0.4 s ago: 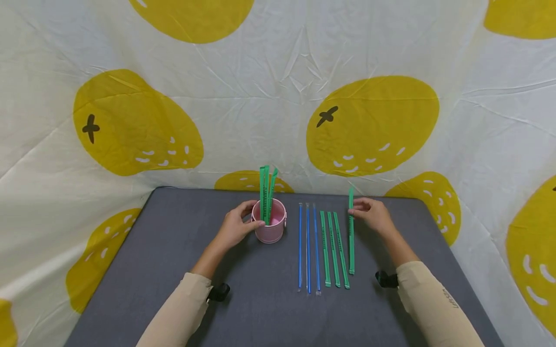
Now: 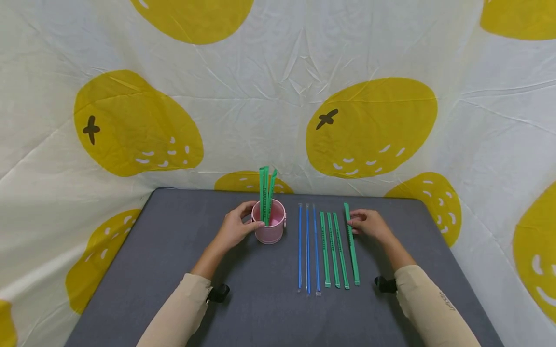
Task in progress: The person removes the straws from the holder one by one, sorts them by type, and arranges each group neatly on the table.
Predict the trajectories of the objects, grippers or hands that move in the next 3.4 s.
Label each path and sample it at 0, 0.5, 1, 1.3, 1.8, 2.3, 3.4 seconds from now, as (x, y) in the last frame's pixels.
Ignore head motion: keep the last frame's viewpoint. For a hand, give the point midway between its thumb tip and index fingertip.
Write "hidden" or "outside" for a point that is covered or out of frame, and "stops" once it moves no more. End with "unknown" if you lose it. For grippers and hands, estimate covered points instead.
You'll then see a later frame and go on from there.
right hand: (355, 220) (352, 228) (350, 228) (350, 228) (351, 225) (326, 206) (278, 185)

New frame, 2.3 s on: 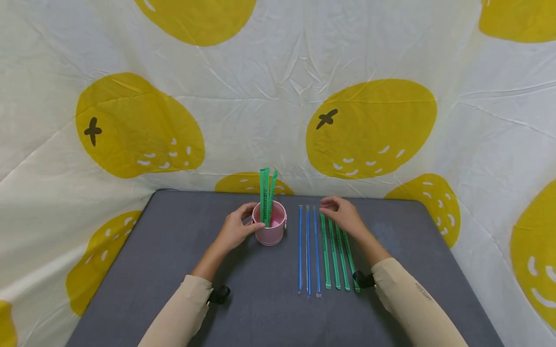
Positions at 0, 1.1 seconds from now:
right hand: (327, 207) (278, 186)

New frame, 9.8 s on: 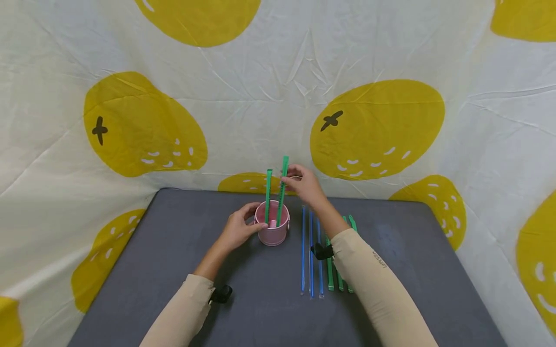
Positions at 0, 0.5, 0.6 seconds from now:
green wrapped straw: (282, 191) (293, 182) (296, 180)
right hand: (288, 175) (304, 161) (307, 158)

